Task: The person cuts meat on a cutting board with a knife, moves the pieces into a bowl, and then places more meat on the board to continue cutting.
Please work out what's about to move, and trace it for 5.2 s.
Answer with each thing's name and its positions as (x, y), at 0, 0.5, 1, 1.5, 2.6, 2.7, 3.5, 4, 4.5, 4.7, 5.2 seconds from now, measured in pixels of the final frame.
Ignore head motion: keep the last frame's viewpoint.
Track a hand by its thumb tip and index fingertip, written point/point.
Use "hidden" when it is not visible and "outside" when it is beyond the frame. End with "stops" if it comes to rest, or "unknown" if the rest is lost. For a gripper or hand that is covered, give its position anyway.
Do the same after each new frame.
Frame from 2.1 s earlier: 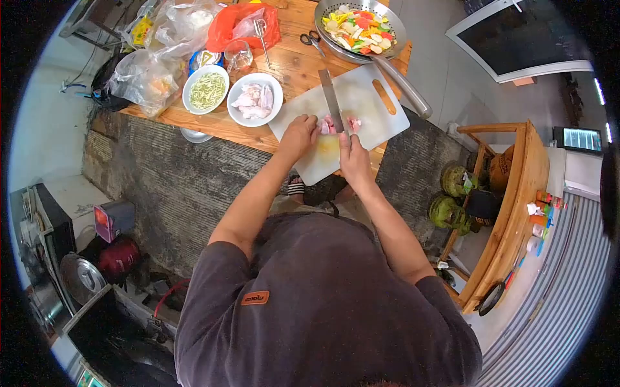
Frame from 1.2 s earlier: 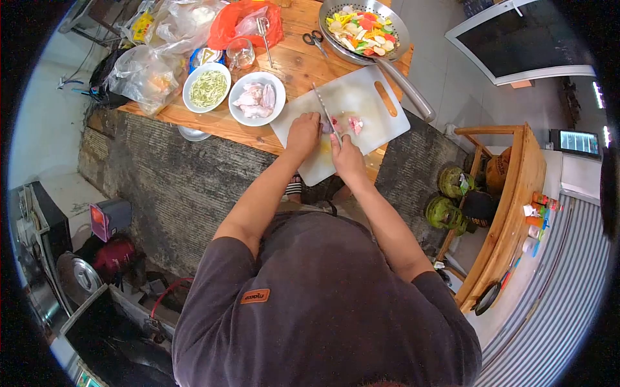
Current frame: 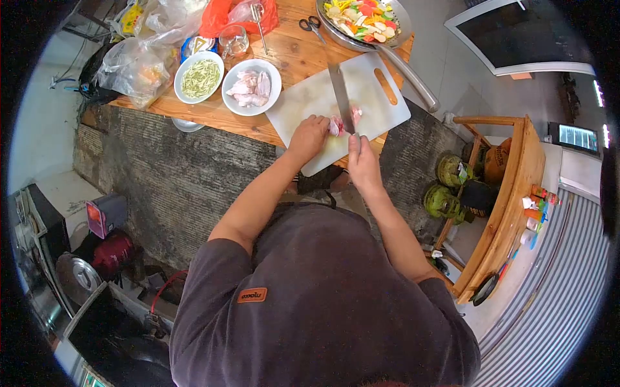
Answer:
steel cleaver: (343, 104) (343, 104) (340, 109) (331, 115) (337, 127) (338, 125) (345, 121) (358, 126) (363, 129) (366, 128) (344, 125)
left hand: (325, 134)/(326, 128) (324, 133)/(326, 127) (322, 133)/(325, 126) (323, 135)/(327, 126) (324, 129)/(327, 122) (326, 133)/(330, 125) (323, 129)/(325, 124) (334, 139)/(333, 121) (338, 128)/(330, 125) (340, 129)/(332, 127) (330, 131)/(328, 124)
right hand: (351, 136)/(354, 143) (351, 138)/(355, 145) (347, 141)/(352, 148) (335, 144)/(346, 151) (342, 153)/(350, 159) (342, 151)/(351, 155) (353, 145)/(355, 151) (365, 155)/(361, 156) (370, 160)/(364, 173) (373, 158)/(366, 171) (355, 155)/(356, 159)

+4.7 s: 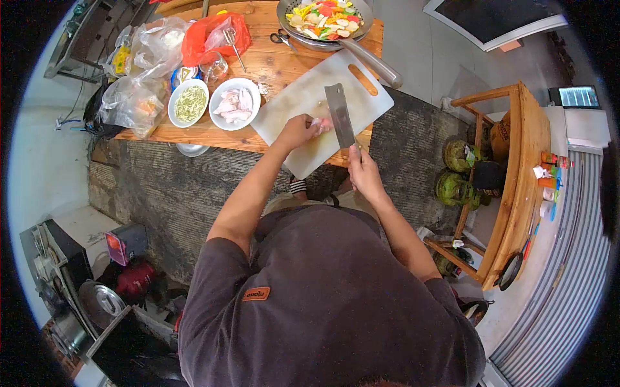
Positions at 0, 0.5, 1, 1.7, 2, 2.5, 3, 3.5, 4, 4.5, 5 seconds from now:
steel cleaver: (341, 120) (320, 121) (321, 123) (319, 125) (318, 124) (315, 112) (317, 115) (316, 113) (322, 119) (319, 115) (315, 98)
pink raw chicken piece: (321, 125) (313, 124) (312, 124) (313, 125) (316, 124) (315, 120) (316, 119) (314, 117) (315, 117) (315, 115) (309, 110)
left hand: (321, 127)/(314, 127) (311, 131)/(308, 124) (311, 132)/(309, 129) (310, 130)/(309, 127) (309, 131)/(309, 127) (309, 130)/(311, 123) (309, 131)/(311, 118) (309, 130)/(309, 121) (309, 131)/(309, 125) (306, 129)/(307, 121) (304, 123)/(304, 116)
right hand: (353, 147)/(351, 162) (335, 148)/(339, 152) (331, 148)/(333, 151) (327, 148)/(333, 154) (323, 147)/(330, 153) (321, 137)/(330, 147) (323, 140)/(333, 149) (320, 138)/(328, 147) (326, 142)/(332, 149) (320, 134)/(331, 145) (322, 119)/(330, 131)

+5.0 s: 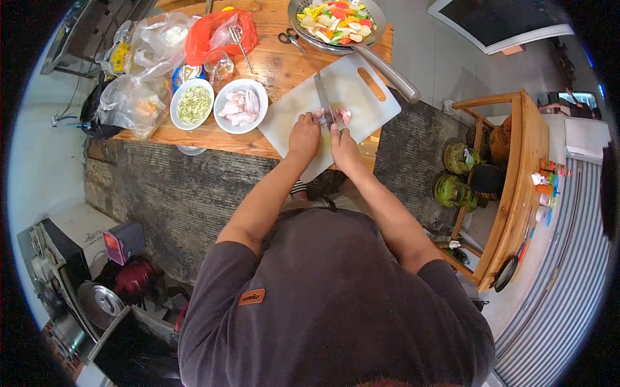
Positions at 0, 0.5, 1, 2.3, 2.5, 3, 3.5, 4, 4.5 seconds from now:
steel cleaver: (325, 104) (325, 115) (327, 120) (328, 114) (325, 112) (322, 104) (316, 109) (323, 115) (339, 112)
right hand: (333, 127)/(340, 137) (332, 141)/(338, 151) (332, 144)/(340, 153) (340, 140)/(345, 145) (335, 137)/(341, 144) (331, 127)/(337, 136) (321, 134)/(332, 143) (333, 140)/(344, 146) (349, 135)/(355, 141)

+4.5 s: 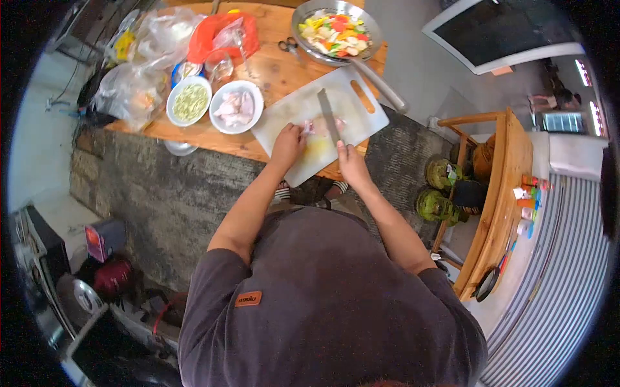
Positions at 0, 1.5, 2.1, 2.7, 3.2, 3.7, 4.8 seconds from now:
steel cleaver: (330, 120) (329, 146) (321, 135) (346, 143) (360, 156) (364, 160) (327, 151)
pink raw chicken piece: (307, 128) (314, 141) (312, 137) (314, 132) (319, 120) (324, 112) (327, 111)
left hand: (303, 137)/(303, 130) (314, 142)/(308, 137) (312, 140)/(307, 137) (313, 140)/(308, 135) (313, 121)/(314, 122) (321, 115)/(317, 109) (251, 115)/(246, 110)
right hand: (339, 142)/(343, 149) (338, 175)/(342, 173) (329, 161)/(334, 158) (350, 175)/(352, 173) (364, 190)/(363, 188) (366, 194)/(366, 191) (341, 180)/(344, 178)

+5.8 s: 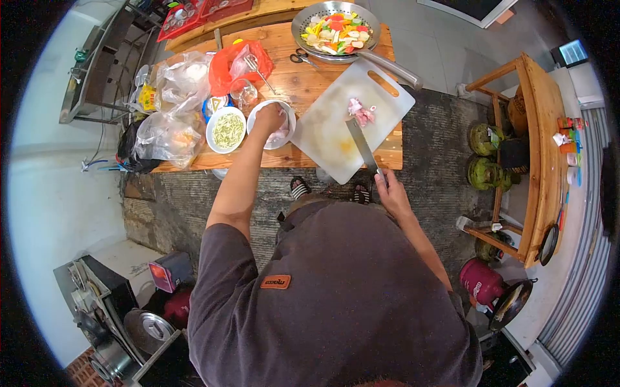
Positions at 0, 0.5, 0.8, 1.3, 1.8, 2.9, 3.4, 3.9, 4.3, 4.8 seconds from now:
steel cleaver: (363, 148) (363, 147) (363, 147) (373, 151) (373, 142) (349, 134) (348, 133) (345, 122) stops
pale raw chicken wing piece: (277, 116) (260, 111) (262, 122) (330, 132) (345, 136) stops
left hand: (284, 117)/(278, 110) (262, 107)/(257, 104) (266, 123)/(259, 121) (328, 135)/(323, 135) (346, 144)/(338, 138) stops
right hand: (378, 175)/(381, 172) (379, 175)/(381, 172) (382, 175)/(383, 170) (391, 177)/(392, 172) (388, 170)/(389, 162) (364, 159)/(367, 150) (363, 157)/(365, 150) (363, 152)/(365, 144) (358, 156)/(366, 154) (356, 152)/(365, 152)

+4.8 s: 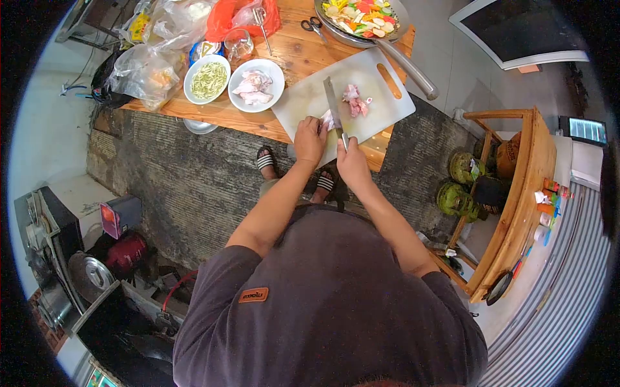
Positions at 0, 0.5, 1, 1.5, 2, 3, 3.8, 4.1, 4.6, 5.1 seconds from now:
steel cleaver: (334, 110) (337, 109) (333, 111) (339, 96) (338, 109) (338, 111) (337, 101) (343, 93) (341, 92) (333, 108)
right hand: (339, 141)/(348, 144) (347, 139)/(349, 145) (341, 141)/(347, 147) (347, 132)/(351, 136) (346, 135)/(349, 142) (347, 136)/(348, 145) (343, 128)/(347, 137) (347, 129)/(350, 137) (347, 127)/(350, 136) (336, 133)/(342, 143)

